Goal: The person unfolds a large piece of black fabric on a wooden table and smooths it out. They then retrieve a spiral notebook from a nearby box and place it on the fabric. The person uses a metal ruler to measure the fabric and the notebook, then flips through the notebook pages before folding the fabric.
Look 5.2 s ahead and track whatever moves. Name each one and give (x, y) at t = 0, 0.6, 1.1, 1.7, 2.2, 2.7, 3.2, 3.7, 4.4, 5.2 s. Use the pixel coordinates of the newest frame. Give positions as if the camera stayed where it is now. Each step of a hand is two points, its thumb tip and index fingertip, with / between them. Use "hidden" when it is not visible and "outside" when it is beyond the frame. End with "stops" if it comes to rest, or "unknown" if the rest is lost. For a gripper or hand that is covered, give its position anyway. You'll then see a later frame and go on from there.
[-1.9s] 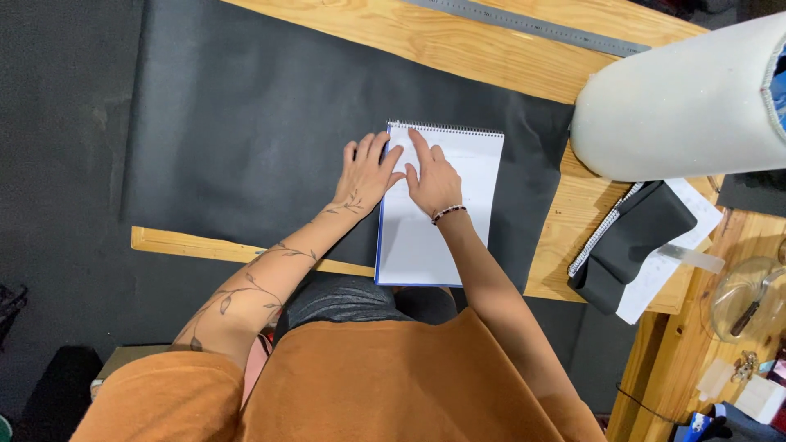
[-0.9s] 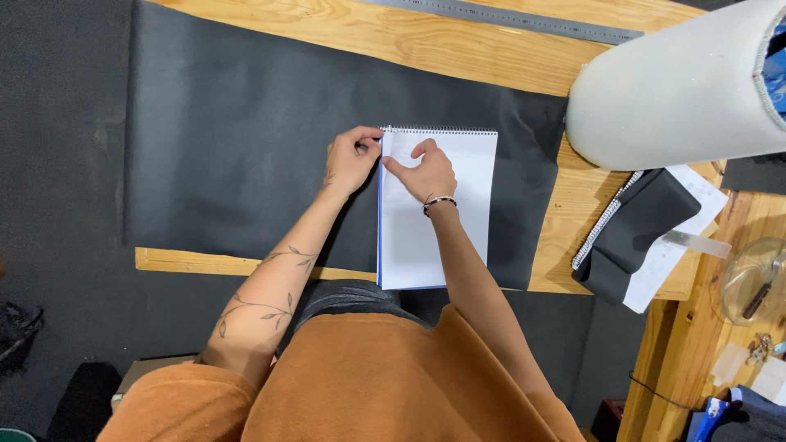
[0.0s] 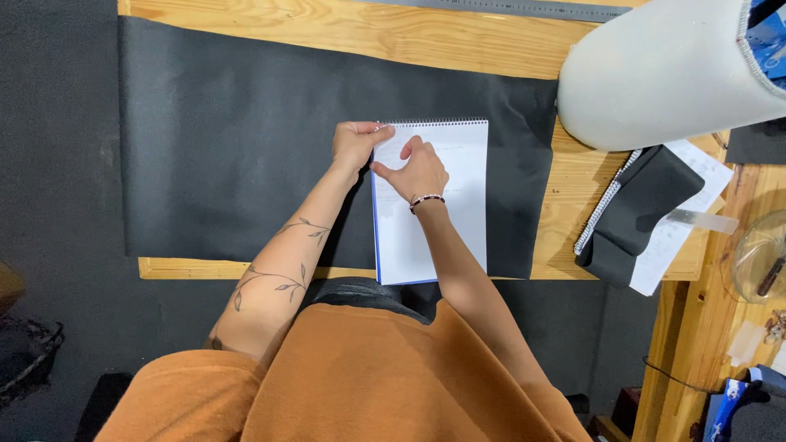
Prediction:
left hand: (393, 129)/(386, 126) (383, 127)/(372, 116) (377, 129)/(380, 117) (379, 136)/(378, 121) (381, 128)/(378, 123) (380, 109)/(377, 109) (371, 132)/(377, 120) (374, 124)/(379, 121) (389, 129)/(390, 121) (395, 124)/(389, 124)
right hand: (373, 169)/(402, 161) (376, 164)/(403, 138) (376, 166)/(393, 130) (373, 178)/(388, 127) (386, 179)/(390, 131) (385, 177)/(394, 142) (386, 178)/(394, 144) (386, 176)/(394, 141) (388, 176)/(391, 133) (388, 175)/(397, 123)

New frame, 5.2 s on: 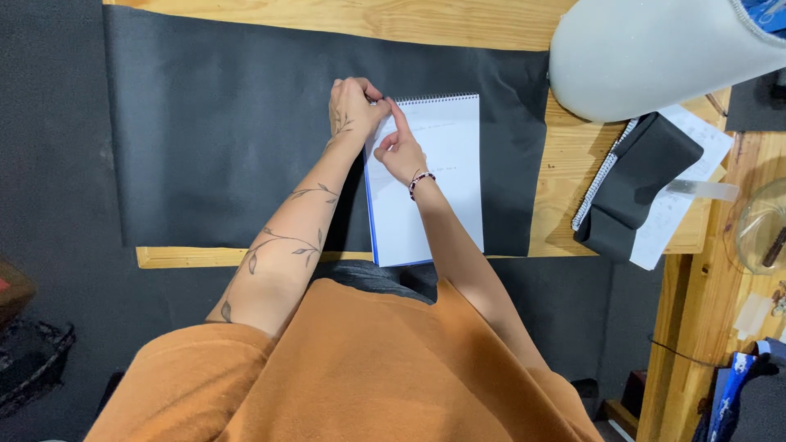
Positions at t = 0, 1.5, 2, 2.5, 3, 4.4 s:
spiral notebook with blue cover: (425, 179) (425, 179) (425, 179) (425, 179) (427, 175) (526, 202)
left hand: (386, 101)/(380, 102) (367, 108)/(367, 104) (361, 95)/(366, 91) (363, 164)/(358, 149) (369, 153)/(363, 142) (420, 153)/(450, 143)
right hand: (380, 153)/(387, 100) (384, 152)/(389, 101) (392, 148)/(396, 108) (412, 158)/(417, 124) (470, 174)/(490, 157) (585, 231)/(582, 209)

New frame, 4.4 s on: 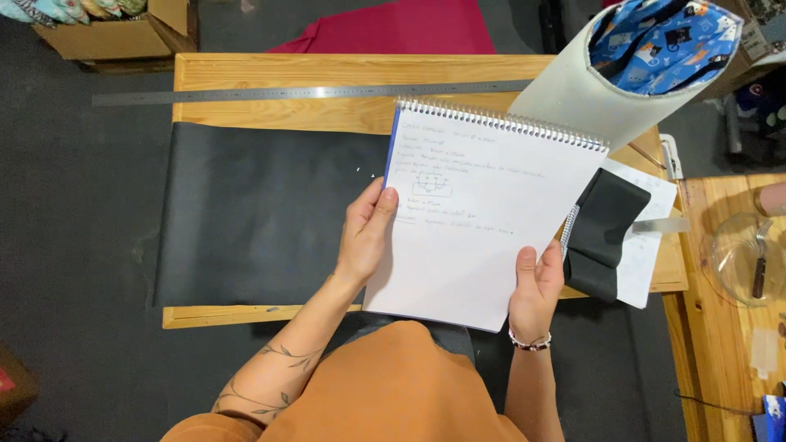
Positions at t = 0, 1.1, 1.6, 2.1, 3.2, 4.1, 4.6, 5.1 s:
spiral notebook with blue cover: (473, 215) (465, 220) (465, 224) (465, 225) (460, 226) (435, 237) (425, 227) (398, 207)
left hand: (390, 185)/(413, 180) (382, 189)/(408, 187) (385, 192)/(409, 189) (384, 192)/(407, 191) (380, 192)/(404, 187) (376, 202)/(393, 193) (376, 200)/(384, 189) (354, 177)/(350, 161)
right hand: (533, 244)/(528, 228) (532, 248)/(524, 240) (533, 251)/(525, 243) (529, 254)/(522, 243) (523, 254)/(517, 246) (492, 245)/(492, 234) (478, 231)/(475, 222) (461, 201)/(451, 198)

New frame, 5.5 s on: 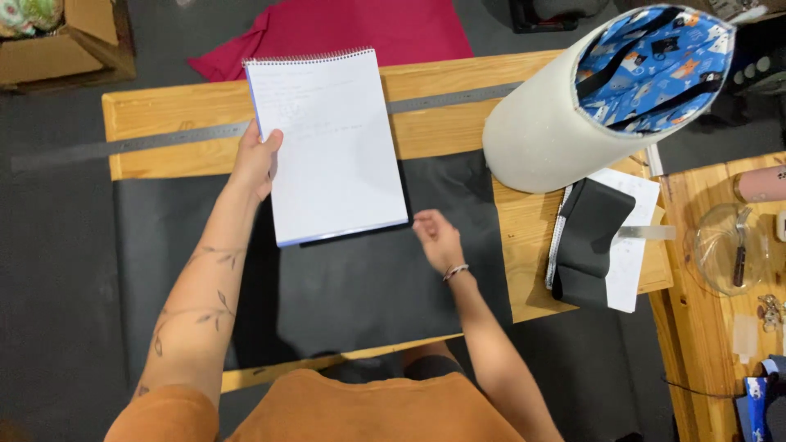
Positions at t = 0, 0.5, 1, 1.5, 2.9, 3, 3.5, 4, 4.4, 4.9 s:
spiral notebook with blue cover: (328, 147) (332, 120) (338, 135) stops
large black fabric sheet: (313, 260) (314, 271) (327, 274) (335, 289) (389, 294) (387, 293) (350, 307) (340, 289) (348, 280) (342, 294)
left hand: (283, 126)/(273, 109) (290, 95)/(278, 91) (180, 311)/(135, 313) (239, 350)/(205, 346) (130, 344)/(107, 339) (139, 344)/(117, 337) (237, 401)/(200, 427) (287, 308)/(255, 305) (232, 262)/(193, 260) (212, 265)/(204, 266)
right hand: (417, 224)/(418, 217) (406, 288)/(423, 246) (488, 277)/(509, 269) (510, 281)/(522, 267) (628, 273)/(638, 272) (606, 275)/(615, 269) (513, 292)/(527, 267) (474, 284)/(482, 276) (468, 285)/(481, 280) (438, 294)/(453, 267)

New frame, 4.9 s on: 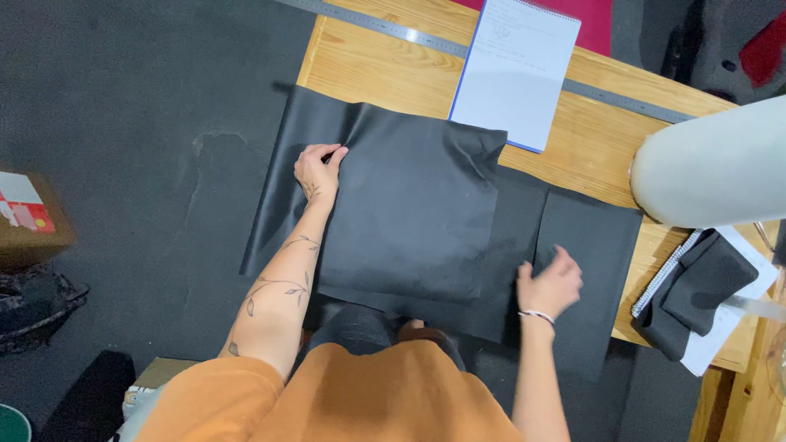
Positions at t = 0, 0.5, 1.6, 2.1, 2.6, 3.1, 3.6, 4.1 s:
large black fabric sheet: (442, 227) (442, 227) (422, 223) (432, 219) (404, 214) (408, 205) (418, 194) (437, 195)
left hand: (346, 150)/(339, 147) (245, 151)/(234, 142) (313, 303)/(306, 301) (382, 240)/(377, 214) (294, 182)/(291, 153) (375, 223)/(384, 184) (397, 219)/(390, 181) (464, 225)/(461, 173)
right hand: (525, 270)/(555, 251) (452, 240)/(475, 216) (522, 253)/(547, 250) (538, 257)/(548, 250) (549, 230)/(544, 243) (483, 233)/(501, 219) (504, 234)/(533, 212) (523, 241)/(552, 219)

